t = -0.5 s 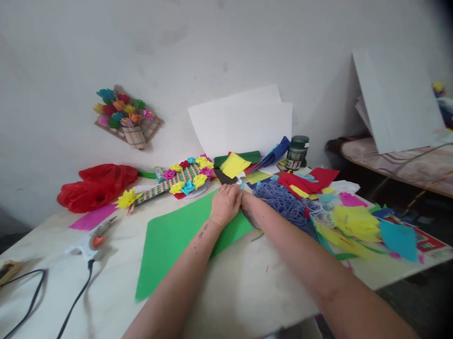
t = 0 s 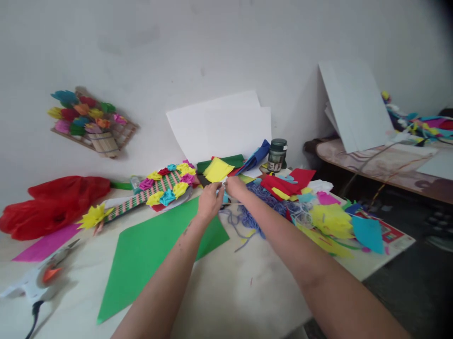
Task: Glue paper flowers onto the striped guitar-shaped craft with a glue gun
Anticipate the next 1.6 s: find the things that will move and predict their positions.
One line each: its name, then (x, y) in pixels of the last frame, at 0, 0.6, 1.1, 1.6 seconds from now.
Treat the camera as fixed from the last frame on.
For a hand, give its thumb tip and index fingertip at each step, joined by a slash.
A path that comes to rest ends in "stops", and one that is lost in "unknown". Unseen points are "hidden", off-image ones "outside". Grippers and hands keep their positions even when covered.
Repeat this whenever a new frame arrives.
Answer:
left hand: (223, 188)/(224, 184) (250, 183)/(248, 184) (254, 181)/(254, 173) (241, 174)/(246, 162)

